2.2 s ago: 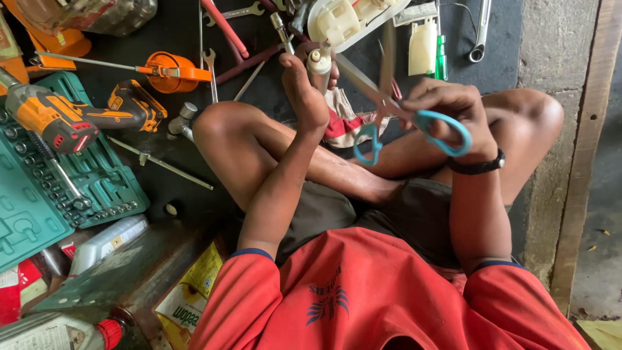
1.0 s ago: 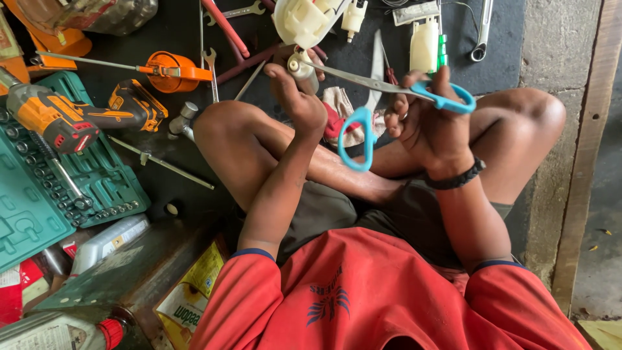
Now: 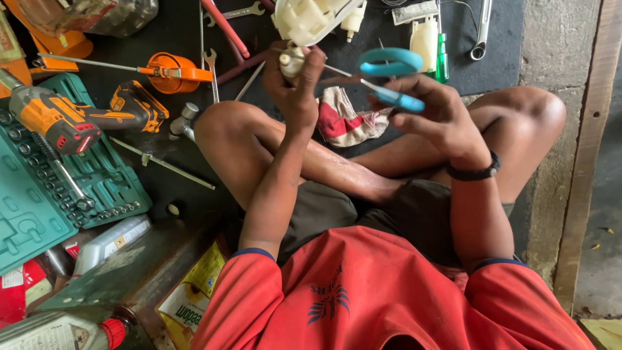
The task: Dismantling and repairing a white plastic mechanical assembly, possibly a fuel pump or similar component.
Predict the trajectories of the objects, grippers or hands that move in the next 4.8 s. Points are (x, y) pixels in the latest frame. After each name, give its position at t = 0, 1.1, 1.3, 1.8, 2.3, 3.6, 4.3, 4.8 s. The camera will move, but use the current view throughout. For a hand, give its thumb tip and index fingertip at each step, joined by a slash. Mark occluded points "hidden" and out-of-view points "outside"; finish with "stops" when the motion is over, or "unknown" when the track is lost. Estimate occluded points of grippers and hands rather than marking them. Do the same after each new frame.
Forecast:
blue-handled scissors: (374, 80) (387, 88) (384, 87) (384, 88) (389, 86) (481, 30) (408, 64) (457, 55)
white plastic fuel pump housing: (313, 17) (398, 46) (393, 42) (390, 45) (387, 42) (395, 17) (329, 13) (337, 13)
cylindrical metal pump motor: (292, 64) (352, 73) (351, 71) (354, 70) (358, 68) (327, 84) (304, 72) (311, 72)
left hand: (315, 55)/(305, 51) (345, 61)/(354, 73) (348, 62)/(349, 74) (354, 59)/(357, 62) (357, 56)/(360, 58) (281, 66)/(346, 76) (254, 56)/(321, 64) (260, 54)/(327, 67)
right hand: (396, 120)/(391, 83) (368, 98)/(376, 92) (367, 100)/(375, 83) (364, 91)/(375, 95) (369, 87)/(380, 88) (573, 73)/(480, 3) (407, 86)/(403, 33) (497, 37)/outside

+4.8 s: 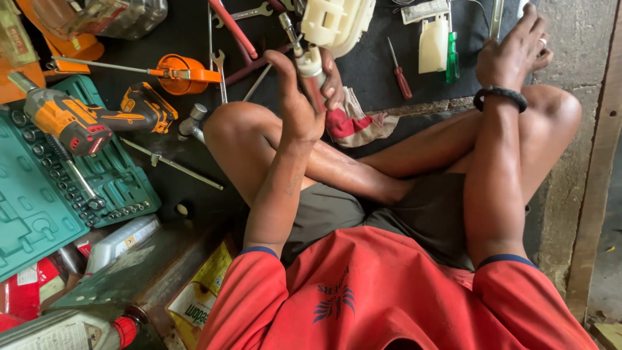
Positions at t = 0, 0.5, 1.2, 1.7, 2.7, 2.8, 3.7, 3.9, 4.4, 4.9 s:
blue-handled scissors: (454, 57) (521, 41) stops
white plastic fuel pump housing: (336, 19) (413, 40) (439, 57) (432, 59) (456, 63) (456, 64) (445, 78) (443, 84) (426, 90) (444, 99)
cylindrical metal pump motor: (312, 76) (368, 101) (385, 103) (389, 108) (395, 132) (396, 128) (382, 130) (378, 130) (375, 130) (403, 153)
left hand: (264, 59)/(327, 71) (345, 70)/(383, 107) (388, 103)/(388, 78) (394, 107)/(394, 87) (405, 109)/(416, 125) (402, 97)/(418, 122) (352, 81)/(384, 103) (339, 82)/(376, 106) (347, 94)/(366, 95) (433, 178)/(400, 102)
right hand: (497, 42)/(532, 5) (468, 64)/(425, 16) (487, 60)/(426, 35) (477, 59)/(420, 40) (501, 80)/(450, 25) (497, 79)/(449, 31) (509, 104)/(442, 47) (502, 102)/(440, 51) (479, 104)/(418, 64) (505, 92)/(438, 66)

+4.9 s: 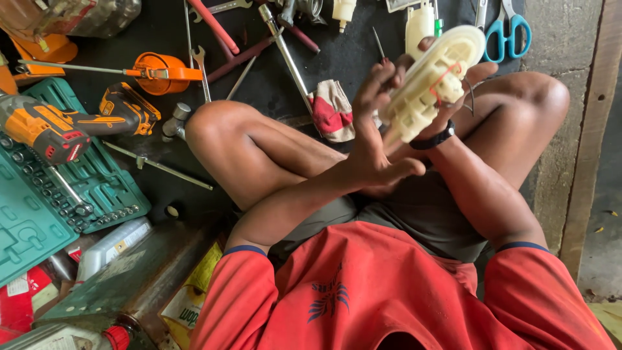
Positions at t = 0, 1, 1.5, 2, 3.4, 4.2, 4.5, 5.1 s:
white plastic fuel pump housing: (432, 83) (415, 88) (406, 75) (381, 86) (312, 53) (332, 63) (347, 75) (351, 98)
cylindrical metal pump motor: (393, 142) (386, 148) (388, 142) (407, 132) (367, 87) (373, 97) (385, 106) (395, 130)
left hand: (423, 169)/(385, 91) (415, 173)/(388, 100) (417, 166)/(385, 96) (366, 41)/(390, 59) (271, 28)/(306, 16) (292, 32)/(328, 15) (301, 39)/(342, 40) (314, 74)/(349, 66)
right hand: (495, 72)/(424, 49) (461, 68)/(403, 57) (448, 56)/(398, 55) (408, 33)/(357, 69) (374, 89)/(362, 72) (377, 82)/(385, 70) (433, 100)/(369, 61) (434, 121)/(374, 104)

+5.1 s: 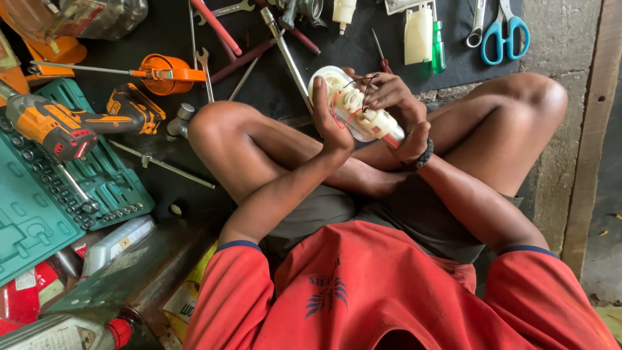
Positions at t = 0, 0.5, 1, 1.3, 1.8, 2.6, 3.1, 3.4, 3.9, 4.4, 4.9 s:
white plastic fuel pump housing: (350, 105) (349, 113) (351, 107) (346, 92) (330, 79) (335, 81) (338, 80) (352, 91) (355, 96) (360, 103) (358, 114)
cylindrical metal pump motor: (393, 136) (392, 142) (393, 134) (386, 121) (363, 118) (360, 113) (364, 127) (363, 143) (359, 141) (352, 146) (346, 158)
left hand: (315, 81)/(348, 74) (323, 98)/(343, 89) (323, 92)/(348, 82) (303, 70)/(339, 62) (282, 42)/(334, 46) (293, 43)/(344, 55) (301, 41)/(345, 48) (321, 48)/(367, 53) (326, 56)/(374, 62) (351, 59)/(377, 72) (359, 61)/(386, 80)
right hand: (430, 128)/(372, 110) (419, 134)/(374, 120) (416, 118)/(376, 111) (413, 103)/(371, 85) (367, 148)/(351, 72) (374, 146)/(353, 62) (401, 72)/(388, 48) (397, 95)/(392, 82) (402, 108)/(389, 88) (377, 94)/(376, 84) (380, 103)/(374, 92)

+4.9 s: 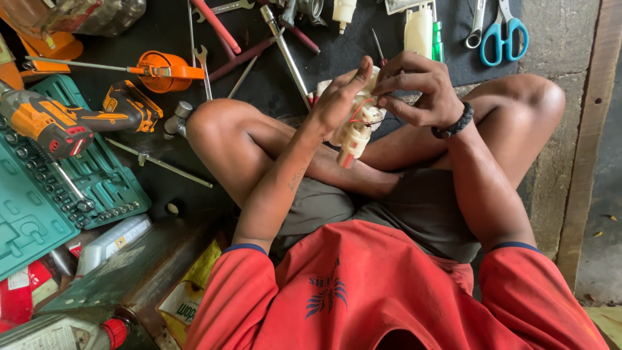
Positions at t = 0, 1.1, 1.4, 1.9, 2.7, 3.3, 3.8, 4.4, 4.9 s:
white plastic fuel pump housing: (360, 113) (355, 109) (355, 110) (355, 107) (360, 94) (364, 94) (360, 94) (356, 106) (356, 115)
cylindrical metal pump motor: (347, 157) (335, 150) (333, 150) (340, 151) (371, 135) (377, 134) (372, 144) (350, 161) (346, 166)
left hand: (362, 59)/(388, 79) (372, 65)/(352, 93) (371, 62)/(350, 94) (361, 54)/(368, 88) (369, 68)/(375, 56) (365, 74)/(380, 52) (356, 72)/(370, 45) (363, 78)/(377, 71) (367, 81)/(378, 76)
right hand: (383, 102)/(377, 91) (372, 104)/(369, 90) (373, 99)/(364, 91) (375, 93)/(371, 87) (366, 105)/(381, 78) (392, 79)/(388, 73) (379, 88)/(375, 58) (367, 102)/(379, 69) (379, 100)/(374, 92)

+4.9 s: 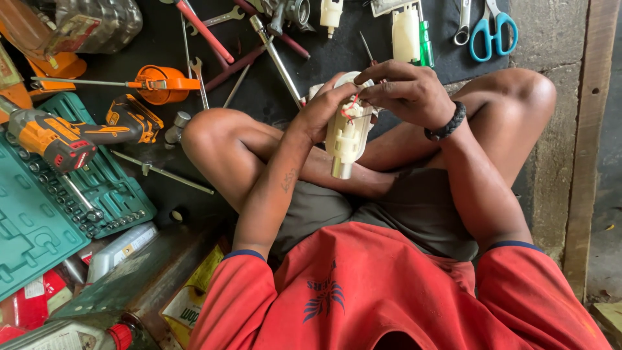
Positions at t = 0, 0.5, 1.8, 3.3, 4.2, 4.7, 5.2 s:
white plastic fuel pump housing: (349, 117) (352, 141) (372, 117) (365, 99) (370, 108) (378, 112) (335, 103)
cylindrical metal pump motor: (342, 167) (345, 193) (371, 191) (375, 172) (375, 183) (387, 184) (354, 154)
small red-handled screwdriver: (369, 53) (369, 53) (456, 168) (398, 163) (392, 166) (403, 163) (383, 123)
left hand: (358, 83)/(368, 78) (342, 112)/(366, 104) (356, 100)/(401, 45) (346, 89)/(390, 26) (346, 83)/(394, 49) (362, 86)/(407, 88) (338, 89)/(347, 77)
right hand: (370, 101)/(364, 94) (372, 120)/(372, 110) (469, 151)/(436, 151) (410, 154)/(410, 128) (408, 157)/(405, 135) (418, 159)/(412, 137) (390, 101)/(410, 84)

